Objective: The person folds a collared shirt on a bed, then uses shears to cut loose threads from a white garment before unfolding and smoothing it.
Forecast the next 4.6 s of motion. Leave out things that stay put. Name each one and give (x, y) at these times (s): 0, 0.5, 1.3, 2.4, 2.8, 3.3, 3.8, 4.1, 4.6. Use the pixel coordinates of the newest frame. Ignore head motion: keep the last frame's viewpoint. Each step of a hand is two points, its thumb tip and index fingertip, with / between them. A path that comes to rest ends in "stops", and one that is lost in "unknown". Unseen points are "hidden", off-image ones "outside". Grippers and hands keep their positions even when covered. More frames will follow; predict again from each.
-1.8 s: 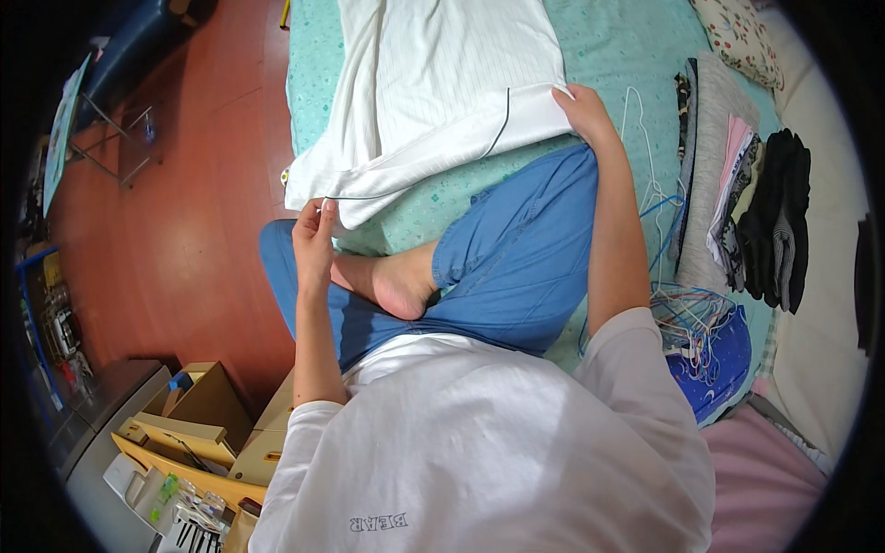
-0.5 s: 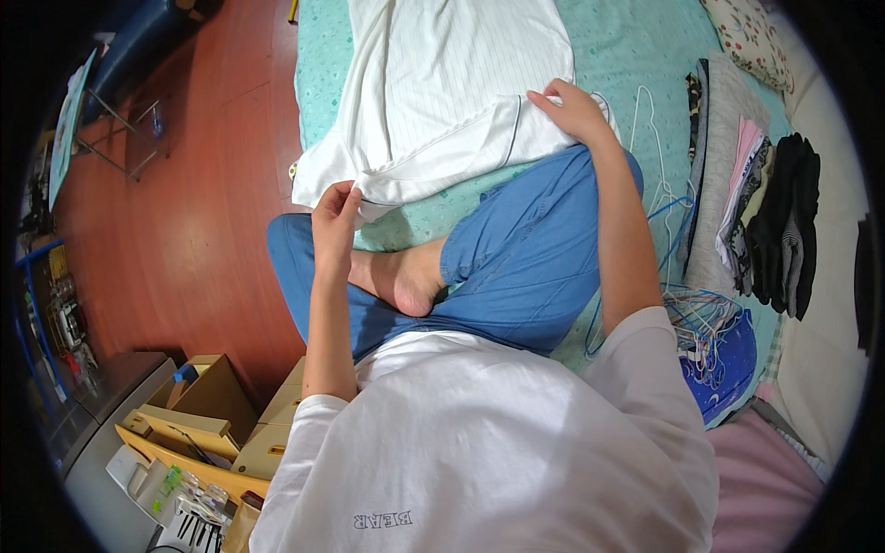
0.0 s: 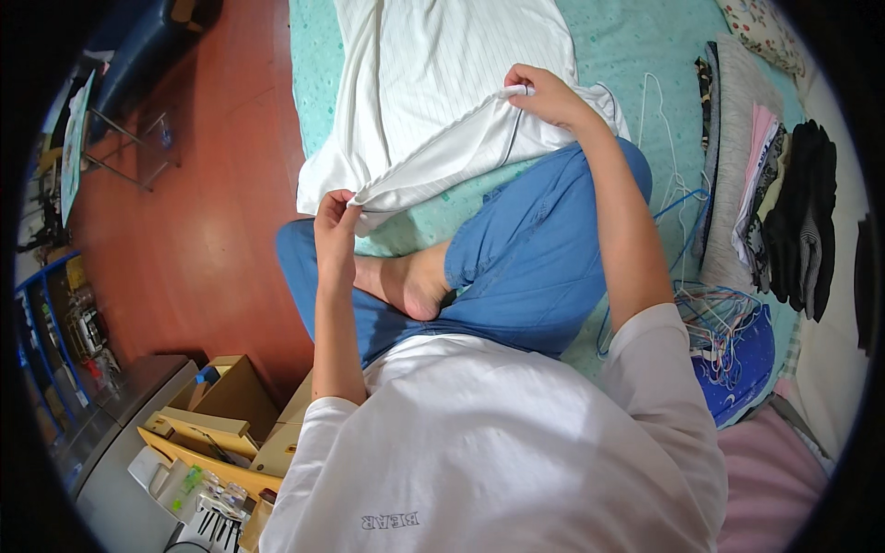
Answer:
white collared shirt: (445, 100) (451, 101) (450, 93) (355, 227) (361, 198) (379, 170) (396, 160) stops
left hand: (357, 202)/(355, 196) (355, 203)/(354, 190) (360, 198)/(364, 191) (312, 346)/(317, 320) (329, 326)/(328, 295) (441, 287)/(438, 257) (440, 279)/(440, 271) (438, 272)/(434, 264) (437, 274)/(430, 263)
right hand: (511, 100)/(510, 91) (503, 90)/(499, 84) (500, 86)/(490, 87) (575, 286)/(581, 270) (540, 265)/(529, 249) (480, 260)/(470, 242) (451, 262)/(449, 235) (449, 267)/(453, 235) (447, 275)/(458, 254)

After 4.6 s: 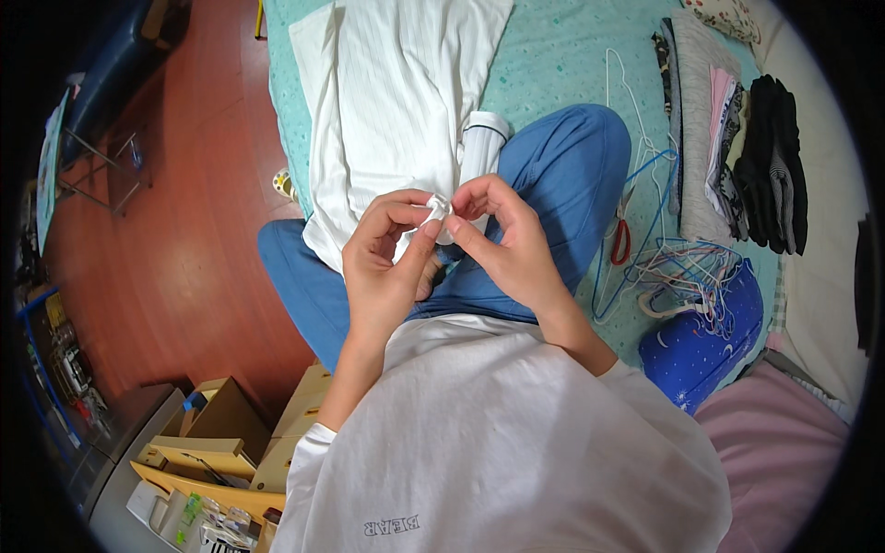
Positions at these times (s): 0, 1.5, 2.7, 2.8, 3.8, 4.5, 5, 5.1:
white collared shirt: (394, 113) (388, 125) (399, 116) (403, 114) (333, 152) (322, 169) stops
red-handled scissors: (621, 229) (621, 229) (621, 229) (621, 229) (613, 222) (648, 215) (450, 272) (445, 270)
left hand: (438, 226)/(430, 215) (434, 230)/(443, 225) (449, 237)/(452, 231) (449, 241)/(451, 234) (405, 296)/(409, 294) (385, 239)/(402, 248) (384, 254)/(392, 250) (384, 257)/(391, 250)
right hand: (448, 225)/(457, 204) (470, 212)/(476, 202) (469, 209)/(471, 206) (468, 209)/(471, 206) (604, 232)/(625, 218) (642, 208)/(636, 200) (456, 285)/(445, 249) (454, 282)/(441, 246)

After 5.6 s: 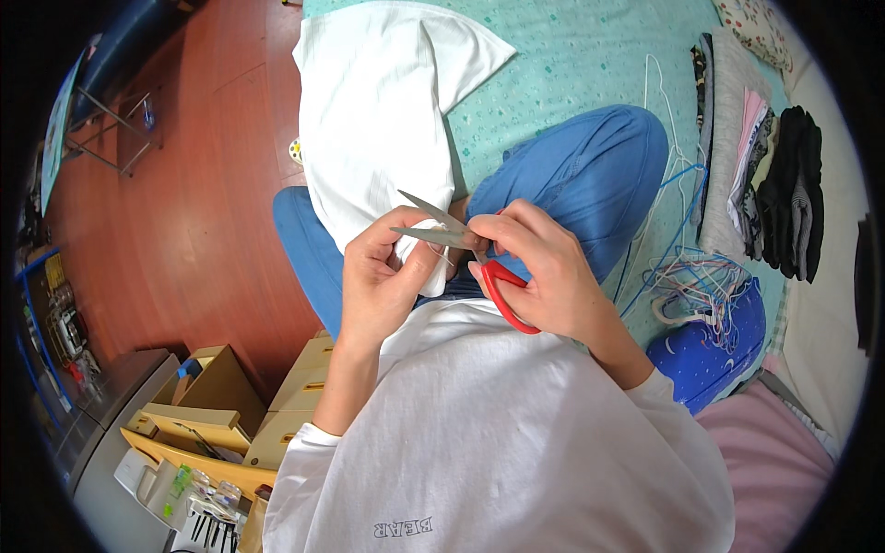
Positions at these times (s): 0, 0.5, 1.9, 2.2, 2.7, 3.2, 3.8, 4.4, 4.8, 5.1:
white collared shirt: (375, 124) (376, 123) (376, 125) (376, 124) (312, 105) (350, 136) (364, 131) (373, 122) stops
red-handled scissors: (480, 254) (481, 256) (477, 259) (470, 257) (301, 166) (399, 223) (449, 183) (459, 197) (489, 239) (495, 269)
left hand: (438, 242)/(445, 229) (434, 242)/(444, 231) (433, 243)/(441, 240) (426, 240)/(436, 239) (350, 238)/(360, 239) (369, 233)/(359, 218) (396, 242)/(402, 229) (412, 241)/(414, 237) stops
right hand: (479, 269)/(476, 234) (479, 273)/(476, 235) (459, 281)/(472, 244) (453, 278)/(469, 245) (310, 209)/(315, 164) (384, 251)/(388, 211) (433, 201)/(438, 165) (442, 209)/(447, 169) (466, 264)/(474, 227) (485, 296)/(483, 262)

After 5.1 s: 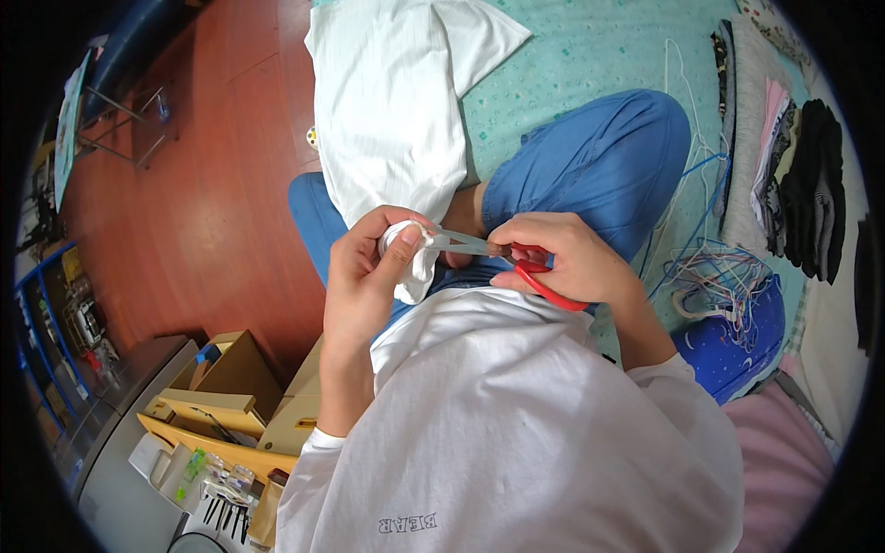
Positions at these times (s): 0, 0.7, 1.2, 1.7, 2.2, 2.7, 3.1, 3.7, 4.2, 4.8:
red-handled scissors: (509, 256) (514, 256) (500, 259) (497, 261) (495, 258) (482, 257) (480, 255) (474, 252) (472, 250) (462, 248)
left hand: (416, 227)/(427, 226) (422, 244)/(445, 219) (412, 253)/(423, 224) (408, 252)/(411, 235) (424, 255)/(416, 241) (421, 255)/(424, 231) (419, 252)/(422, 228) (416, 242)/(414, 225) (414, 241)/(415, 222) (406, 235)/(403, 218)
right hand: (499, 284)/(498, 248) (509, 284)/(504, 249) (494, 291)/(489, 257) (492, 292)/(485, 255) (494, 282)/(489, 250) (481, 278)/(478, 247) (476, 275)/(476, 245) (468, 266)/(473, 241) (464, 263)/(472, 245) (454, 257)/(463, 242)

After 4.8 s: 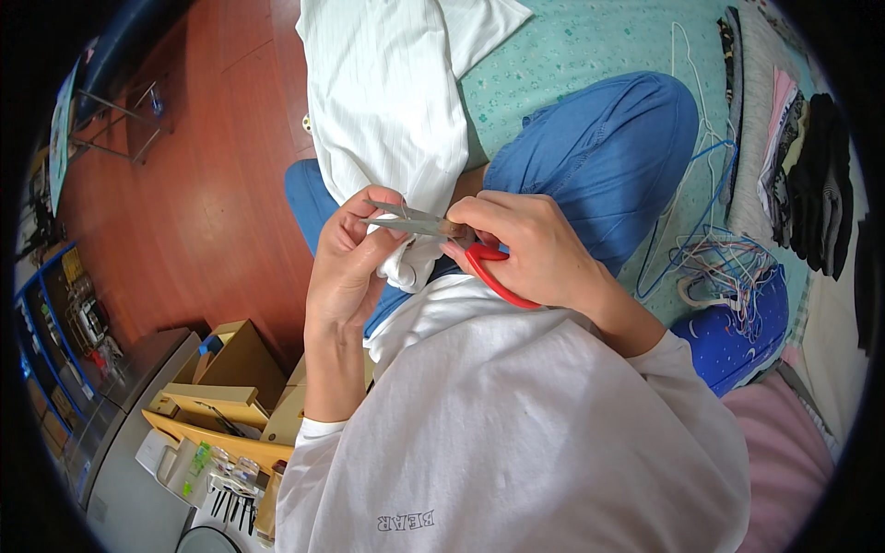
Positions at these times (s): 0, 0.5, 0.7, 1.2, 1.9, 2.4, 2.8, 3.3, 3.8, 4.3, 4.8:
white collared shirt: (387, 100) (385, 100) (381, 102) (383, 103) (367, 109) (373, 106) stops
red-handled scissors: (462, 238) (457, 233) (444, 229) (436, 207) (419, 158) (448, 164) (457, 220) (443, 231) (440, 228) (440, 228) (432, 177)
left hand: (403, 225)/(399, 207) (398, 218)/(394, 208) (389, 218)/(387, 202) (380, 219)/(380, 204) (360, 211)/(363, 200) (381, 216)/(385, 198) (377, 219)/(388, 203) (391, 219)/(388, 203) stops
right hand: (454, 247)/(463, 231) (449, 243)/(459, 227) (437, 241)/(446, 223) (425, 227)/(429, 198) (390, 200)/(394, 174) (412, 217)/(417, 173) (422, 254)/(434, 207) (426, 264)/(436, 217) (423, 263)/(436, 215) (423, 262)/(435, 215) (413, 227)/(426, 184)

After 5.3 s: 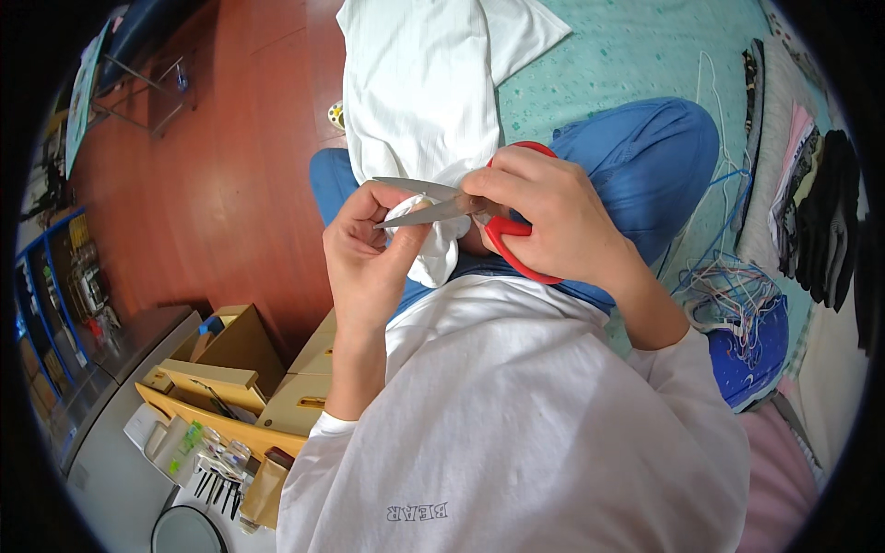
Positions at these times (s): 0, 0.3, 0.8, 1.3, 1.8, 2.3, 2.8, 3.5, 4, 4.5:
white collared shirt: (420, 105) (423, 105) (426, 103) (427, 102) (426, 102) (425, 103) (426, 105) (427, 104) (427, 103) (430, 83)
red-handled scissors: (476, 207) (477, 208) (480, 211) (483, 213) (478, 216) (479, 219) (479, 228) (477, 226) (478, 198) (471, 45)
left hand: (424, 210)/(417, 207) (425, 209)/(418, 208) (425, 212)/(418, 207) (424, 211)/(418, 209) (423, 215)/(420, 210) (427, 219)/(424, 214) (425, 229)/(425, 218) (423, 237)/(425, 220) (419, 221)/(421, 214) (368, 222)/(359, 215)
right hand: (493, 214)/(477, 202) (496, 210)/(483, 199) (494, 216)/(485, 206) (494, 216)/(485, 208) (495, 220)/(479, 210) (493, 225)/(476, 214) (485, 240)/(477, 224) (487, 234)/(476, 220) (477, 216)/(475, 198) (465, 54)/(461, 39)

